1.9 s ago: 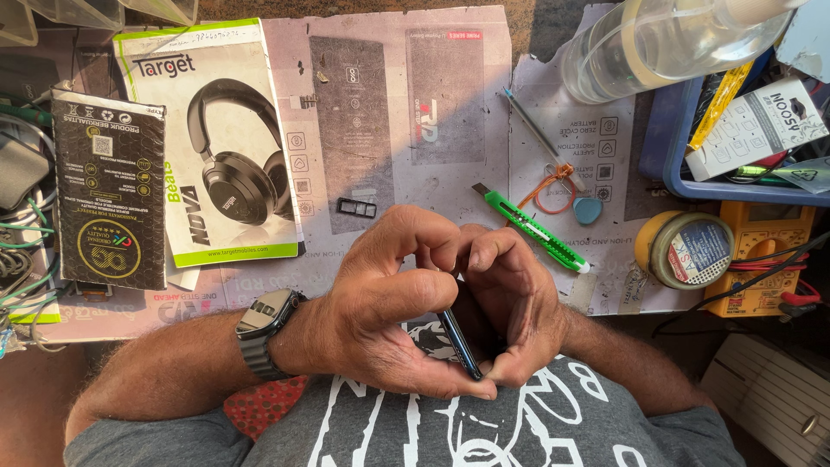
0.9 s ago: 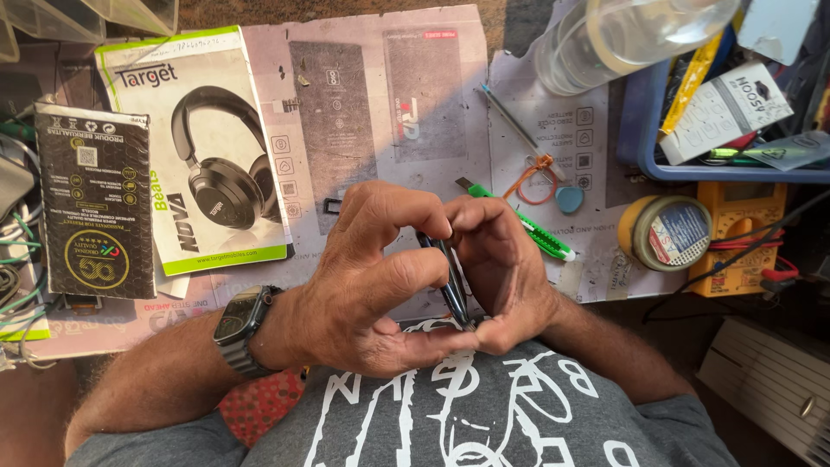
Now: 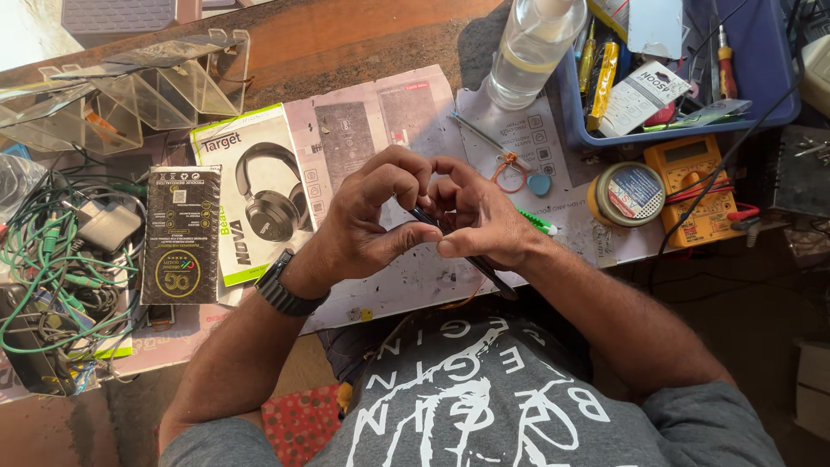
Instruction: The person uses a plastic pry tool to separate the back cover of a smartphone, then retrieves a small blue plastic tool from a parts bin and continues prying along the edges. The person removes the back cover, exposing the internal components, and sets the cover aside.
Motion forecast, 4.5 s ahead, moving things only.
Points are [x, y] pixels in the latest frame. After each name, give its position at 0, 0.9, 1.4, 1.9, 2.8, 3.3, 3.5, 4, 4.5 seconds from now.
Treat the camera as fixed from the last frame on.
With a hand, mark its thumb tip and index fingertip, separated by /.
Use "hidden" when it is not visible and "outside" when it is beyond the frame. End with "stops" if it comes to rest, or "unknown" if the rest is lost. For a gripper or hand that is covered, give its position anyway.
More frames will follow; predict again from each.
black smartphone body: [464, 252] [456, 237] [458, 235] [465, 227] [450, 221] [454, 224] [455, 226] stops
dark blue phone back cover: [462, 254] [454, 239] [456, 237] [463, 229] [446, 231] [450, 233] [451, 235] stops
left hand: [438, 240]/[405, 206] [434, 224]/[397, 192] [432, 220]/[398, 189] [441, 222]/[406, 181] [443, 245]/[421, 206] [444, 244]/[413, 211] [443, 243]/[411, 214] [437, 231]/[414, 198] [435, 224]/[415, 193]
right hand: [448, 247]/[418, 172] [438, 233]/[407, 180] [437, 230]/[409, 187] [446, 220]/[408, 183] [452, 259]/[409, 184] [451, 256]/[406, 162] [448, 258]/[402, 189] [446, 244]/[409, 184] [440, 240]/[412, 186]

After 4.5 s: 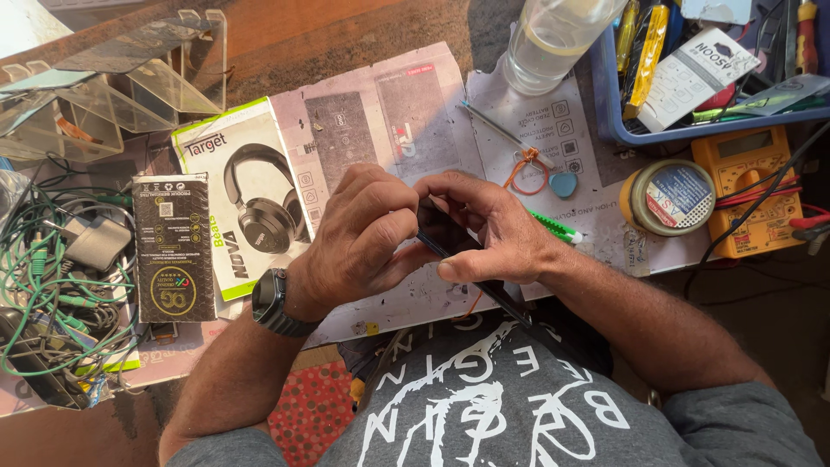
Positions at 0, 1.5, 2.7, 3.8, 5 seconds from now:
black smartphone body: [469, 257] [467, 261] [475, 259] [481, 272] [472, 263]
left hand: [441, 252]/[415, 227] [438, 262]/[405, 245] [441, 249]/[414, 235] [443, 261]/[415, 249] [428, 238]/[409, 235]
right hand: [447, 271]/[414, 202] [449, 279]/[410, 207] [449, 273]/[416, 200] [458, 260]/[425, 189] [446, 256]/[412, 174]

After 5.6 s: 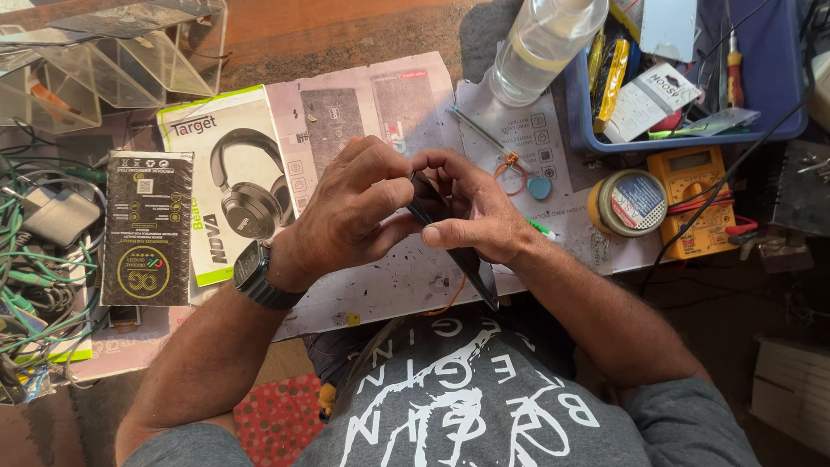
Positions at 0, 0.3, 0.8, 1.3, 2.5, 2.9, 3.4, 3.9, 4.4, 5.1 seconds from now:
black smartphone body: [455, 239] [453, 255] [466, 244] [462, 222] [461, 216] [460, 221] [457, 225] [460, 228] [465, 220] [467, 218]
dark blue phone back cover: [451, 243] [451, 257] [461, 246] [457, 226] [454, 220] [456, 224] [453, 228] [455, 231] [461, 226] [462, 224]
left hand: [428, 229]/[409, 199] [429, 221]/[430, 190] [434, 221]/[433, 177] [428, 210]/[420, 180] [443, 235]/[445, 178] [434, 222]/[423, 168] [435, 226]/[420, 183] [434, 222]/[426, 179] [429, 212]/[422, 160] [432, 209]/[423, 172]
right hand: [433, 235]/[413, 167] [435, 220]/[416, 159] [435, 183]/[414, 152] [436, 167]/[406, 147] [441, 158]/[410, 141] [437, 169]/[406, 138] [428, 171]/[403, 160] [433, 178]/[401, 157] [431, 167]/[392, 162] [424, 170]/[391, 166]

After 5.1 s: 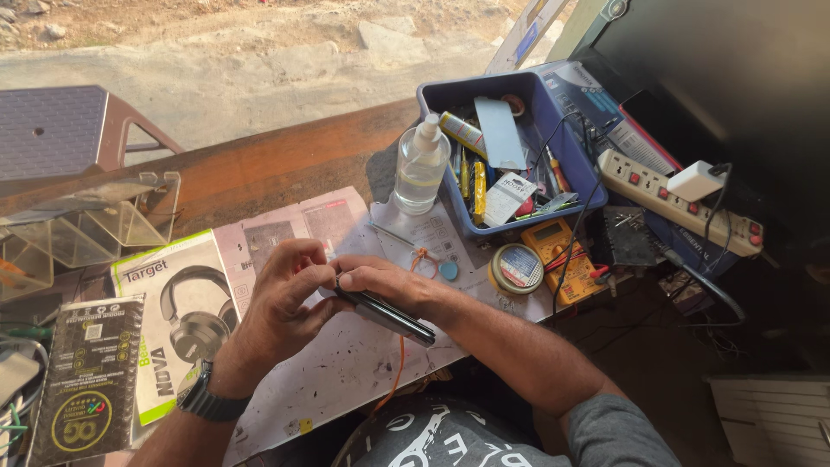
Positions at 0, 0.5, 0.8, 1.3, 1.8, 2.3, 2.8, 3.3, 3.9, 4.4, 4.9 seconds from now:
black smartphone body: [384, 310] [386, 324] [389, 326] [379, 326] [387, 326] [404, 336] [388, 333] [382, 331] [379, 328] stops
dark blue phone back cover: [381, 315] [384, 328] [387, 329] [376, 328] [385, 329] [402, 339] [385, 336] [379, 334] [376, 331] stops
left hand: [355, 308]/[340, 278] [359, 319]/[344, 288] [365, 322]/[346, 289] [365, 323]/[351, 297] [366, 320]/[357, 303] [362, 322]/[371, 317] [387, 347]/[375, 318] [405, 362]/[375, 328] [396, 366]/[381, 337] [404, 377]/[379, 342] [396, 379]/[380, 353]
right hand: [344, 279]/[322, 284] [354, 292]/[332, 292] [352, 288]/[329, 292] [353, 289]/[334, 289] [347, 293]/[317, 300] [347, 318]/[337, 307] [346, 304]/[340, 283] [347, 305]/[344, 280] stops

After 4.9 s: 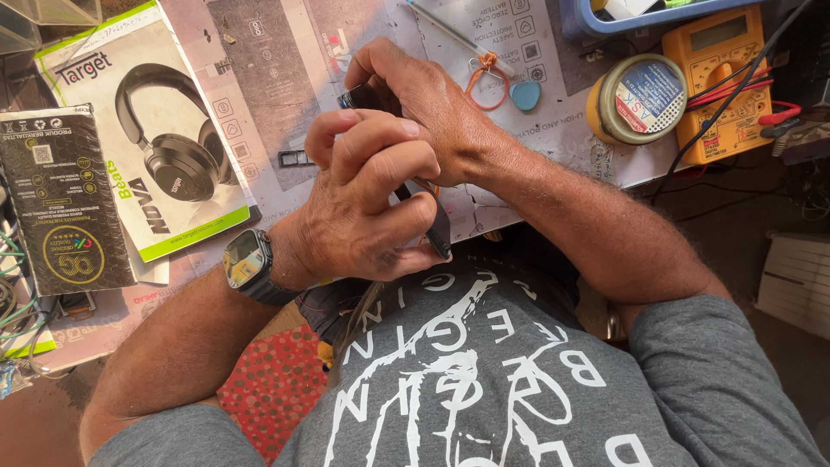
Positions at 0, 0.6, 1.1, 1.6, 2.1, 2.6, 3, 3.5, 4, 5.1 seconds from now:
black smartphone body: [399, 175] [398, 168] [394, 157] [399, 152] [405, 135] [412, 136] [408, 141] [401, 143] [376, 162] [371, 137]
dark blue phone back cover: [396, 180] [393, 171] [389, 160] [393, 154] [395, 139] [402, 141] [397, 145] [396, 145] [371, 165] [350, 143]
left hand: [429, 244]/[408, 218] [429, 248]/[415, 230] [438, 230]/[430, 245] [444, 238]/[429, 256] [439, 246]/[448, 245] [443, 243]/[448, 252] [445, 243]/[440, 255] [406, 243]/[316, 142] [379, 182]/[329, 15] [369, 174]/[307, 2]
right hand: [355, 129]/[360, 87] [354, 115]/[364, 80] [361, 112]/[366, 81] [360, 101]/[368, 73] [361, 76]/[373, 66] [361, 71]/[377, 60] [357, 69]/[373, 68] [366, 58]/[365, 44] [353, 130]/[328, 41] [375, 139]/[343, 8]

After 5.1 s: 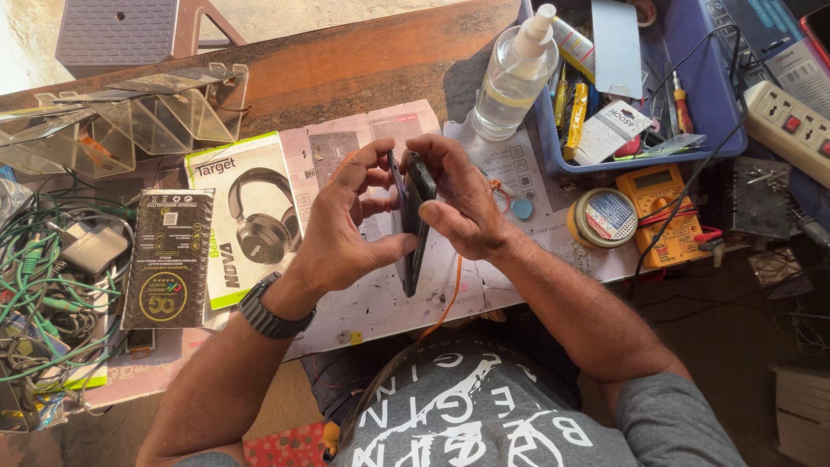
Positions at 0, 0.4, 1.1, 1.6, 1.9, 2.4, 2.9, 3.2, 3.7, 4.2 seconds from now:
black smartphone body: [419, 218] [420, 203] [425, 220] [439, 216] [416, 207] [412, 213] [420, 210] [420, 209] [423, 198] [436, 185]
dark blue phone back cover: [405, 221] [409, 207] [414, 229] [424, 219] [408, 213] [393, 221] [399, 221] [398, 221] [386, 212] [375, 204]
left hand: [414, 241]/[395, 142] [420, 248]/[395, 146] [406, 246]/[435, 207] [395, 241]/[424, 172] [394, 206]/[365, 131] [402, 224]/[382, 137] [409, 222]/[383, 141] [407, 219]/[383, 140] [391, 208]/[387, 139] [366, 197]/[390, 151]
right hand: [424, 215]/[410, 148] [422, 216]/[418, 139] [446, 211]/[407, 185] [457, 232]/[408, 169] [425, 252]/[402, 168] [423, 256]/[398, 168] [413, 231]/[405, 169] [415, 227]/[404, 168] [428, 212]/[410, 162] [453, 189]/[414, 157]

